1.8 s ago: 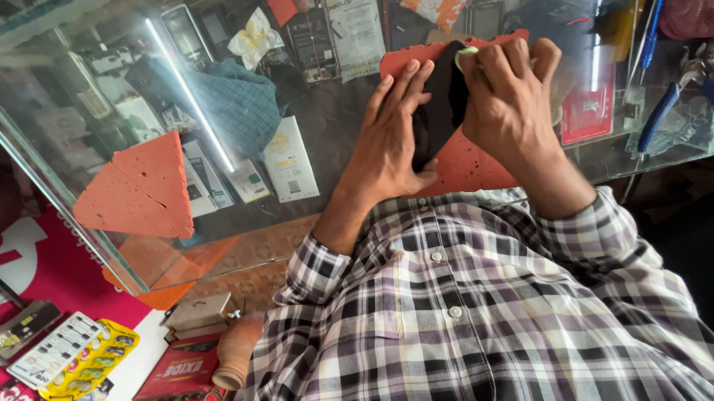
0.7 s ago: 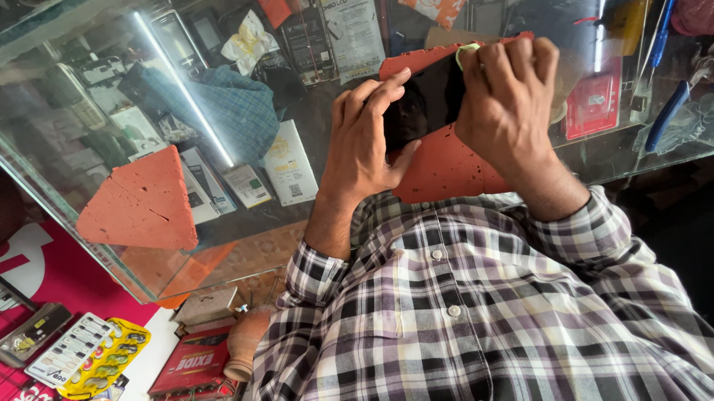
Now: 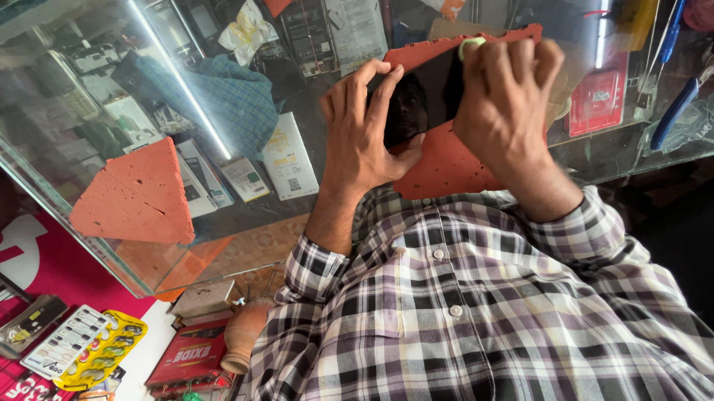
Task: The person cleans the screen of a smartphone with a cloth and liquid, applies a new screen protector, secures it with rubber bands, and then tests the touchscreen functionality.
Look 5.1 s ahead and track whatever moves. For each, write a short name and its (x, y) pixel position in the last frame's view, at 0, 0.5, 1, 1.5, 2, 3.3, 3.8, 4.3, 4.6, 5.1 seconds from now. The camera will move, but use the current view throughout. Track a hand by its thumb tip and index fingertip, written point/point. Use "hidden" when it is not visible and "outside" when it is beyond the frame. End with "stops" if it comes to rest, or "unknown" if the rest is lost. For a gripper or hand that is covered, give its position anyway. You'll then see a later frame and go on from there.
light green cloth: (471, 46) (455, 60) (451, 65) (471, 45) (465, 61) (455, 59) (472, 49) (450, 60) (459, 52) (465, 53)
left hand: (416, 134)/(398, 68) (415, 135)/(399, 70) (417, 136)/(399, 71) (419, 136)/(401, 69) (420, 135)/(403, 67) (419, 134)/(403, 70) (422, 133)/(404, 67) (435, 133)/(421, 79) stops
right hand: (477, 75)/(472, 55) (470, 86)/(461, 66) (474, 82)/(464, 61) (484, 80)/(474, 52) (477, 88)/(472, 59) (472, 85)/(462, 61) (486, 79)/(475, 54) (477, 76)/(465, 66) stops

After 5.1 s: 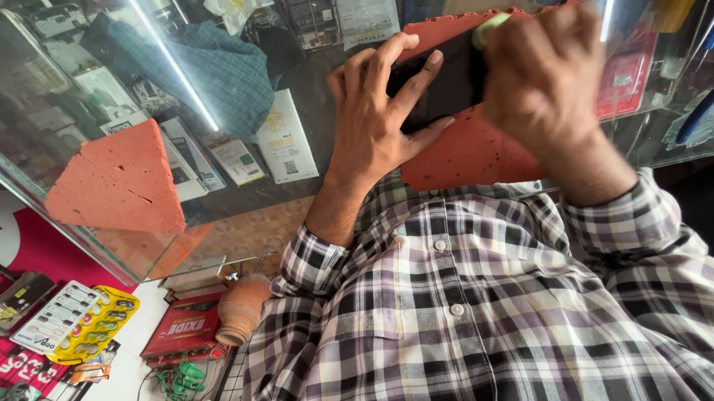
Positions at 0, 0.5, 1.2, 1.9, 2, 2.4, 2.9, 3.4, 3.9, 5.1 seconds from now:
black smartphone: (446, 76) (449, 77) (451, 77) (477, 82) (477, 83) (477, 83) (472, 87) (464, 86) (461, 95) (434, 112)
light green cloth: (490, 28) (503, 26) (519, 86) (494, 95) (501, 82) (474, 105) (442, 138) (643, 20) (649, 8) (649, 8)
left hand: (450, 117)/(442, 58) (452, 118)/(442, 60) (451, 116)/(442, 62) (452, 98)/(452, 66) (451, 97)/(451, 67) (453, 95)/(455, 66) (462, 99)/(450, 68) (476, 106)/(438, 43) (471, 102)/(464, 50) (446, 117)/(438, 71)
right hand: (515, 58)/(497, 43) (523, 70)/(509, 37) (525, 120)/(523, 89) (507, 136)/(503, 100) (513, 130)/(511, 91) (493, 148)/(485, 120) (461, 175)/(449, 159) (631, 114)/(660, 81) (606, 137)/(629, 113) (544, 189)/(546, 170)

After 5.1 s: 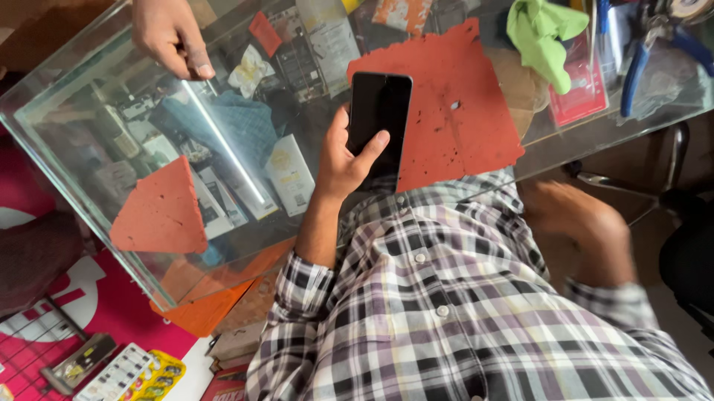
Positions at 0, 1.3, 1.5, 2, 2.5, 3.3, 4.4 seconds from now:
black smartphone: (377, 131) (348, 128) (344, 125) (343, 124) (347, 128) (360, 126) (367, 152)
square red foam mat: (437, 108) (338, 128) (343, 132) stops
brown cardboard piece: (511, 89) (453, 107) (403, 182) hidden hidden hidden hidden
left hand: (385, 133)/(375, 102) (356, 132)/(343, 105) (353, 128)/(339, 100) (352, 129)/(337, 101) (354, 130)/(340, 103) (365, 129)/(352, 99) (364, 160)/(383, 126)
right hand: (512, 197)/(510, 181) (480, 116)/(499, 97) (427, 155)/(429, 142) (434, 114)/(432, 105) (448, 88)/(450, 81) outside (437, 95)/(427, 85)

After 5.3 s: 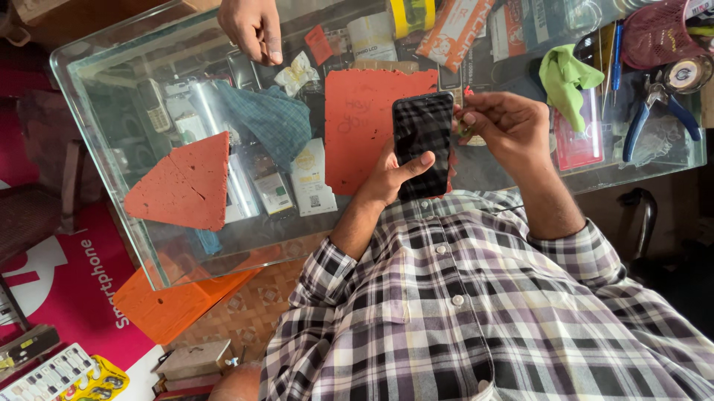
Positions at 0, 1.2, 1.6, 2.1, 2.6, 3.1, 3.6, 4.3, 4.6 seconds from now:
black smartphone: (423, 147) (419, 161) (421, 152) (421, 157) (433, 181) (380, 143) (377, 138) (391, 140) (417, 159)
green rubber band: (462, 126) (479, 128) (428, 135) (467, 130) (442, 161) (373, 114) (364, 110) (384, 114) (420, 137)
left hand: (432, 156)/(445, 127) (397, 143)/(447, 140) (421, 146)/(429, 157) (409, 145)/(429, 144) (428, 153)/(415, 185) (325, 118)/(393, 113) (337, 120)/(398, 109) (365, 128)/(419, 117) (404, 161)/(449, 144)
right hand: (470, 114)/(468, 101) (522, 137)/(511, 111) (518, 129)/(504, 120) (513, 118)/(539, 47) (457, 172)/(452, 159) (544, 214)/(545, 208) (488, 80)/(495, 69) (484, 149)/(487, 136) (533, 231)/(532, 220)

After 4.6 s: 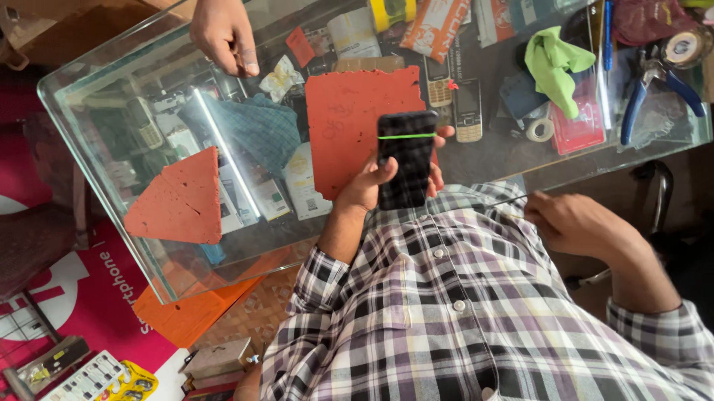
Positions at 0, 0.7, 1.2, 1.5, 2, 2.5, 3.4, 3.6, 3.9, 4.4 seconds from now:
black smartphone: (405, 159) (323, 173) (379, 159) (398, 189) (418, 179) (365, 161) (460, 173) (455, 174) (457, 165) (419, 173)
green rubber band: (406, 136) (313, 152) (339, 148) (364, 202) (373, 202) (381, 202) hidden hidden hidden (411, 204)
yellow rubber band: hidden (513, 152) (439, 161) (462, 151) (435, 152) (464, 130) (504, 159) (460, 171) (448, 174) (425, 153)
left hand: (391, 164)/(438, 140) (308, 185)/(350, 150) (380, 158)/(371, 121) (383, 143)/(388, 117) (451, 182)/(427, 188) (306, 133)/(387, 136) (458, 164)/(448, 176) (475, 182)/(456, 184) (461, 169)/(445, 186) (420, 153)/(432, 161)
right hand: (536, 219)/(535, 207) (605, 153)/(588, 139) (419, 186)/(428, 149) (450, 176)/(447, 164) (443, 180)/(437, 173) (670, 94)/(627, 137) (476, 223)/(489, 101) (449, 214)/(447, 140) (463, 177)/(470, 160) (447, 167)/(452, 153)

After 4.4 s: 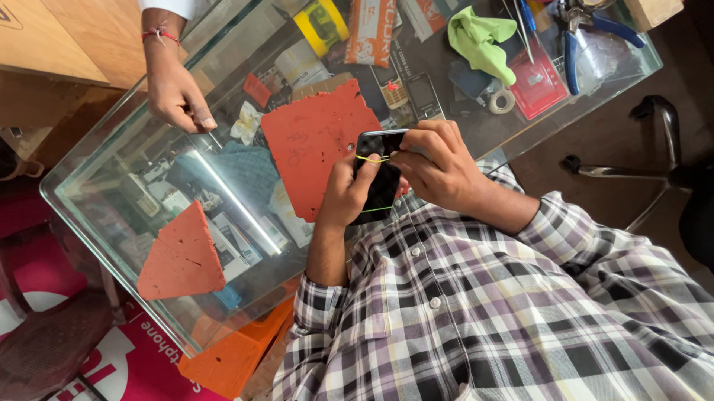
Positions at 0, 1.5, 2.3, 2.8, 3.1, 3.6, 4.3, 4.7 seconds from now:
black smartphone: (376, 178) (346, 165) (345, 166) (334, 165) (336, 168) (313, 171) (317, 153) (324, 156)
green rubber band: (376, 209) (356, 199) (356, 201) (353, 200) (356, 202) (339, 202) (343, 182) (350, 184)
yellow rubber band: (376, 158) (340, 139) (339, 140) (323, 143) (325, 146) (299, 157) (306, 138) (309, 139)
blue cardboard box: hidden hidden (587, 196) (426, 94) (414, 93) (392, 123) (420, 36) (414, 42)
left hand: (373, 159)/(389, 164) (310, 145)/(357, 138) (308, 143)/(358, 137) (295, 151)/(338, 133) (292, 153)/(326, 134) (325, 173)/(315, 129) (324, 169)/(322, 114) (310, 153)/(325, 132)
right hand: (400, 167)/(397, 153) (438, 38)/(450, 6) (582, 209)/(577, 154) (510, 100)/(445, 105) (474, 124)/(403, 126) (422, 178)/(380, 133) (399, 142)/(394, 85) (388, 101)/(380, 62)

